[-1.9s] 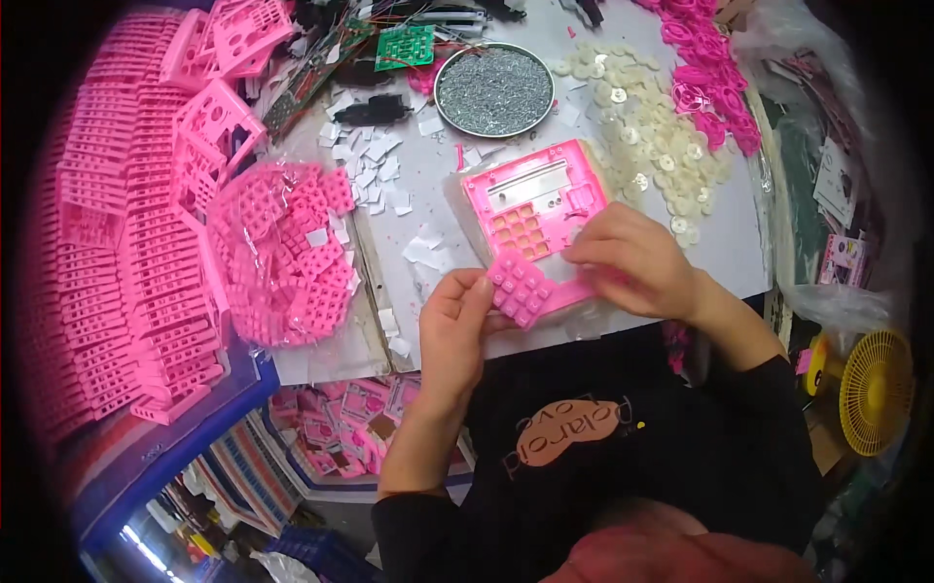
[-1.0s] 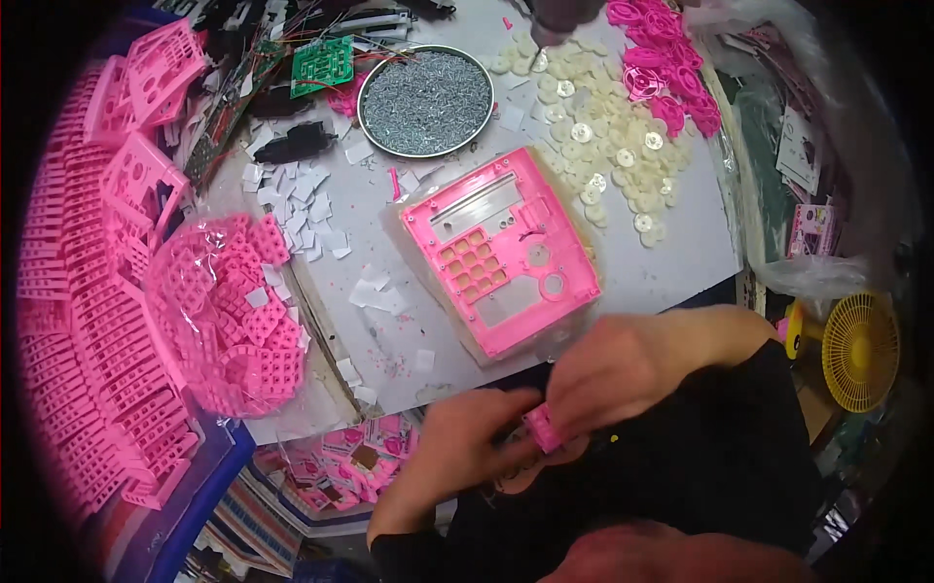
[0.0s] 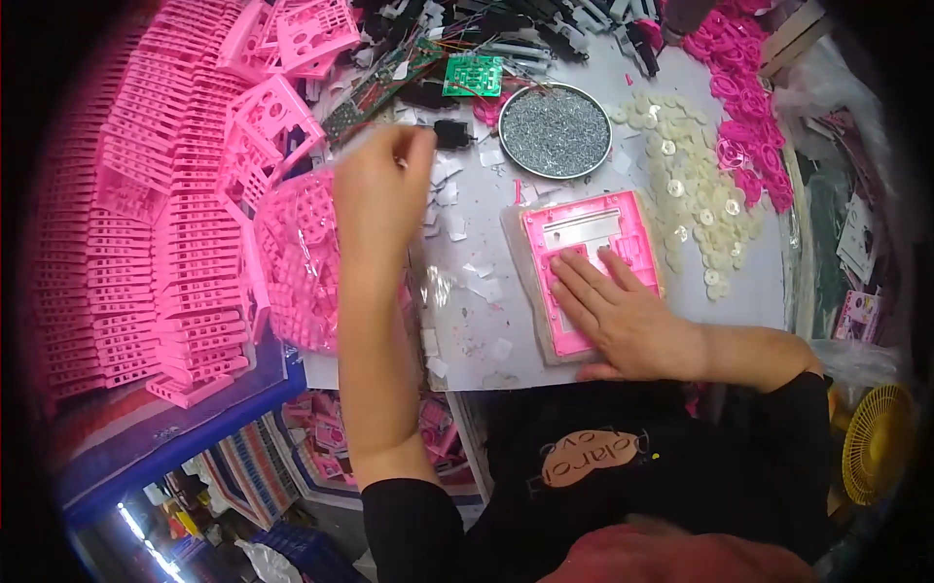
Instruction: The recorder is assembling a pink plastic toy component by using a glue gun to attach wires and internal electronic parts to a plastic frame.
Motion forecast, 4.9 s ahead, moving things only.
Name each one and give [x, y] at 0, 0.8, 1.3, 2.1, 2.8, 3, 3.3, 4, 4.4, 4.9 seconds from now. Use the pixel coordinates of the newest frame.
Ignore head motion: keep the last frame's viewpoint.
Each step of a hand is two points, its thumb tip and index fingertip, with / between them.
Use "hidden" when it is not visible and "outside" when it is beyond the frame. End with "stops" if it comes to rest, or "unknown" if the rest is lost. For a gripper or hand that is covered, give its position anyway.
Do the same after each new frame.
brown and green circuit board with wires: [360, 105] [368, 110] [260, 69] [512, 306] [466, 302] [454, 296] [498, 306] [613, 403] [595, 389] [585, 290]
left hand: [429, 137]/[417, 138] [364, 109]/[345, 125] [248, 48]/[213, 67] [505, 321]/[498, 275] [438, 319]/[460, 276] [423, 306]/[423, 268] [473, 315]/[476, 272] [577, 405]/[590, 393] [574, 404]/[580, 386] [578, 396]/[576, 344]
right hand: [585, 368]/[557, 283] [588, 361]/[555, 287] [587, 350]/[561, 290] [576, 237]/[541, 241] [535, 256]/[520, 271] [610, 265]/[572, 262] [536, 295]/[511, 273] [679, 429]/[684, 365] [604, 400]/[587, 385] [591, 278]/[574, 254]

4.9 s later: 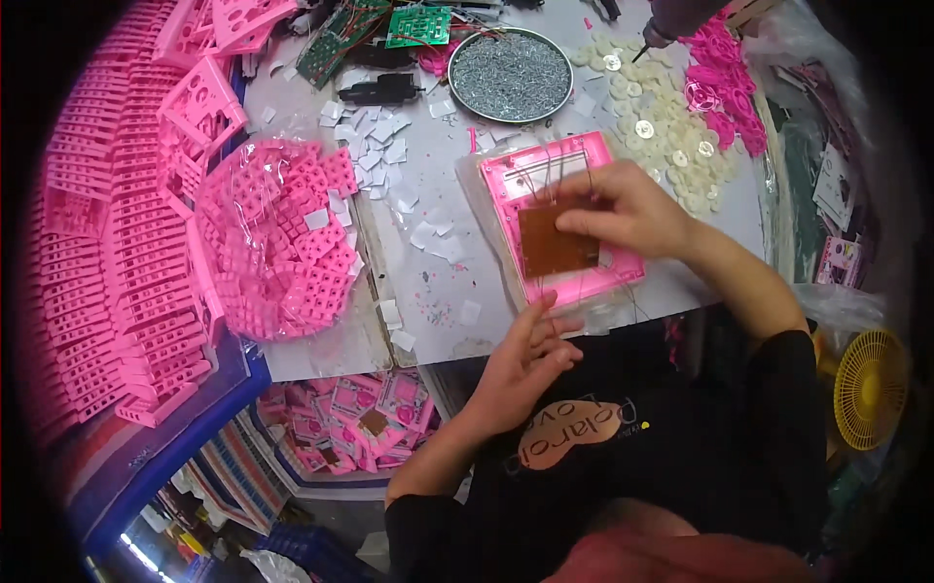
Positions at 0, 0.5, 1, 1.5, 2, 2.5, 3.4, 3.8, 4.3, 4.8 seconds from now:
brown and green circuit board with wires: [559, 238] [599, 235] [615, 230] [609, 231] [573, 229] [536, 225] [546, 219] [570, 216] [567, 225] [533, 210]
gray electric screwdriver: [680, 16] [680, 16] [680, 16] [680, 16] [680, 16] [680, 16] [680, 16] [680, 16] outside [722, 160]
left hand: [560, 354]/[552, 298] [539, 313]/[531, 260] [564, 336]/[549, 231] [566, 329]/[553, 228] [465, 281]/[441, 219] [520, 302]/[519, 254] [514, 83]/[504, 81] [519, 112]/[505, 117] [537, 250]/[534, 230] [542, 250]/[539, 241]
right hand: [564, 225]/[543, 201] [606, 219]/[582, 201] [619, 224]/[595, 202] [612, 220]/[587, 196] [576, 213]/[552, 193] [544, 217]/[519, 168] [554, 277]/[536, 236] [560, 261]/[551, 232] outside [588, 215]/[590, 164]

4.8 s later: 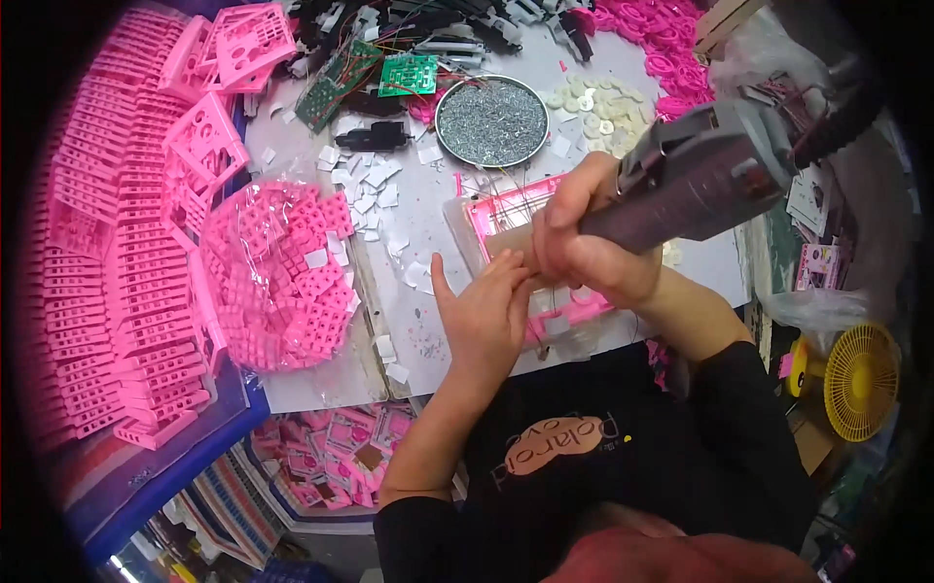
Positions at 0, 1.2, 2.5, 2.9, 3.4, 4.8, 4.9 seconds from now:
gray electric screwdriver: [683, 187] [701, 197] [646, 197] [715, 126] [730, 148] [718, 254] [730, 255]
left hand: [525, 284]/[521, 275] [547, 270]/[529, 262] [562, 305]/[540, 266] [499, 144]/[491, 136] [489, 95]/[476, 98] [541, 300]/[536, 302] [540, 300]/[532, 303]
right hand: [557, 249]/[558, 204] [579, 246]/[572, 207] [529, 235]/[543, 206] [607, 173]/[595, 130] [641, 172]/[637, 136] [598, 329]/[590, 268] [607, 332]/[598, 268]

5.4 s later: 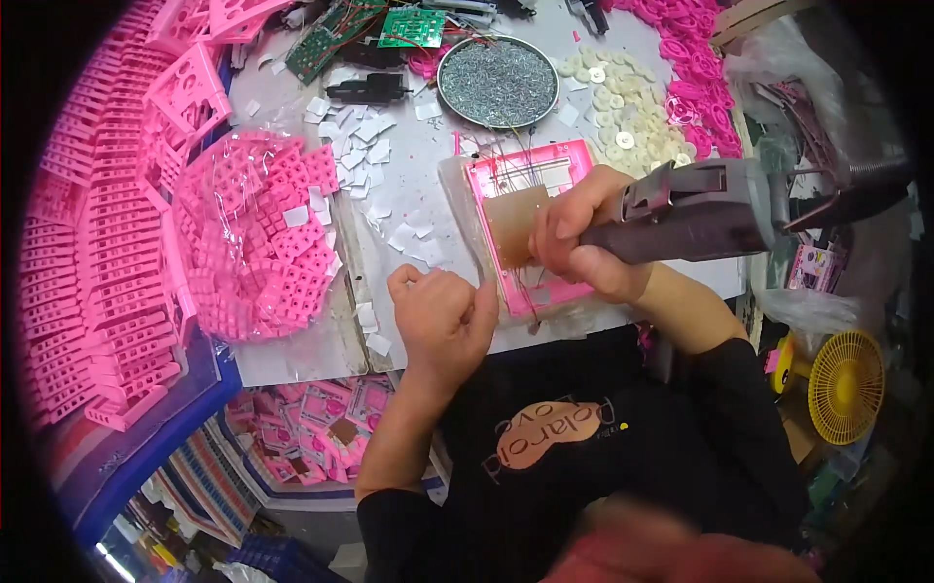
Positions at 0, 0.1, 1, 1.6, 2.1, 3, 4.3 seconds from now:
gray electric screwdriver: [683, 219] [682, 218] [723, 230] [682, 185] [610, 173] hidden [543, 57]
left hand: [485, 285]/[467, 315] [487, 281]/[470, 310] [519, 274]/[517, 270] [517, 256]/[489, 253] [532, 339]/[516, 348] [517, 276]/[514, 264] [524, 286]/[522, 278]
right hand: [562, 262]/[568, 219] [559, 262]/[566, 217] [597, 289]/[580, 234] [532, 228]/[536, 186] [465, 233]/[482, 203] [533, 259]/[506, 239] [540, 255]/[540, 248]

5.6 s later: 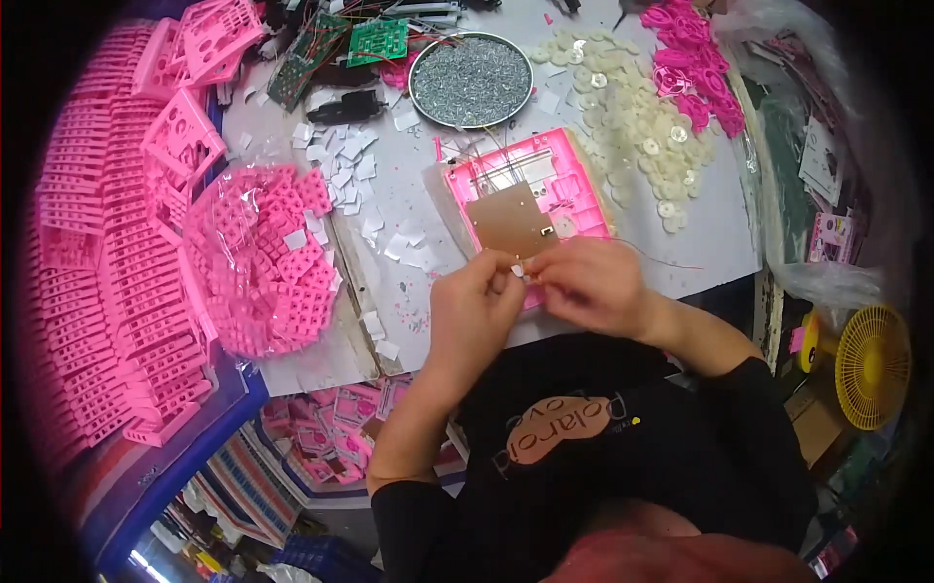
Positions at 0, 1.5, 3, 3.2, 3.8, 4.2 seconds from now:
left hand: [512, 273]/[510, 274] [463, 295]/[446, 270] [542, 303]/[544, 295] [531, 302]/[539, 289] [544, 314]/[593, 275] [554, 301]/[599, 268]
right hand: [545, 285]/[544, 274] [550, 293]/[522, 271] [612, 271]/[613, 262] [609, 278]/[607, 270] [614, 272]/[620, 261] [633, 285]/[625, 274]

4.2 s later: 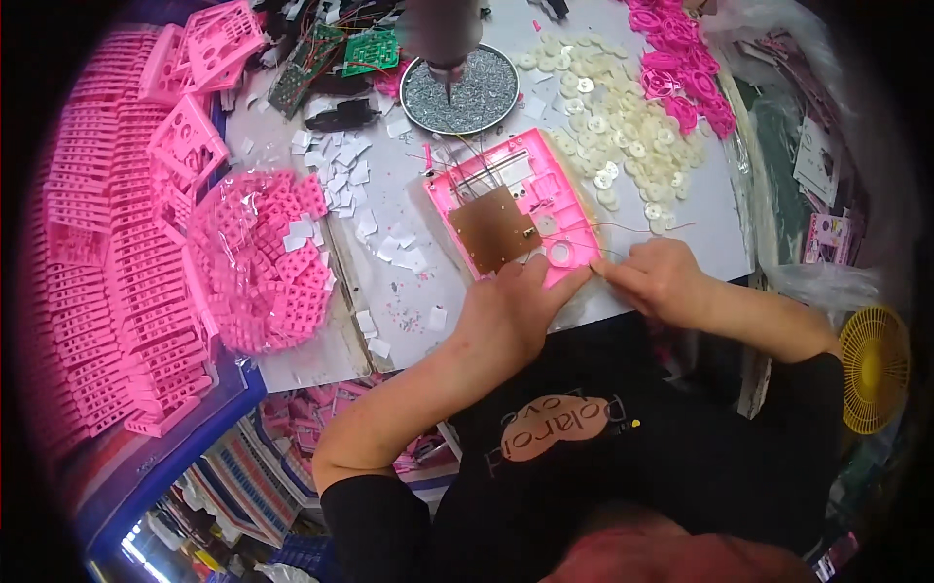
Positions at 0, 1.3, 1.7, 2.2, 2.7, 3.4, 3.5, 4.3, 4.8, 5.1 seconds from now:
left hand: [539, 302]/[582, 270] [469, 190]/[469, 173] [474, 194]/[472, 185] [499, 197]/[497, 192] [510, 186]/[500, 178] [496, 187]/[485, 183] [497, 187]/[486, 183] [491, 182]/[485, 178] [482, 177]/[477, 164] [447, 201]/[429, 197]
right hand: [619, 286]/[610, 275] [502, 172]/[487, 158] [494, 168]/[494, 157] [542, 230]/[539, 218] [548, 213]/[544, 203] [536, 209]/[524, 201] [536, 216]/[528, 206] [543, 215]/[527, 204] [529, 223]/[516, 205] [548, 228]/[527, 213]

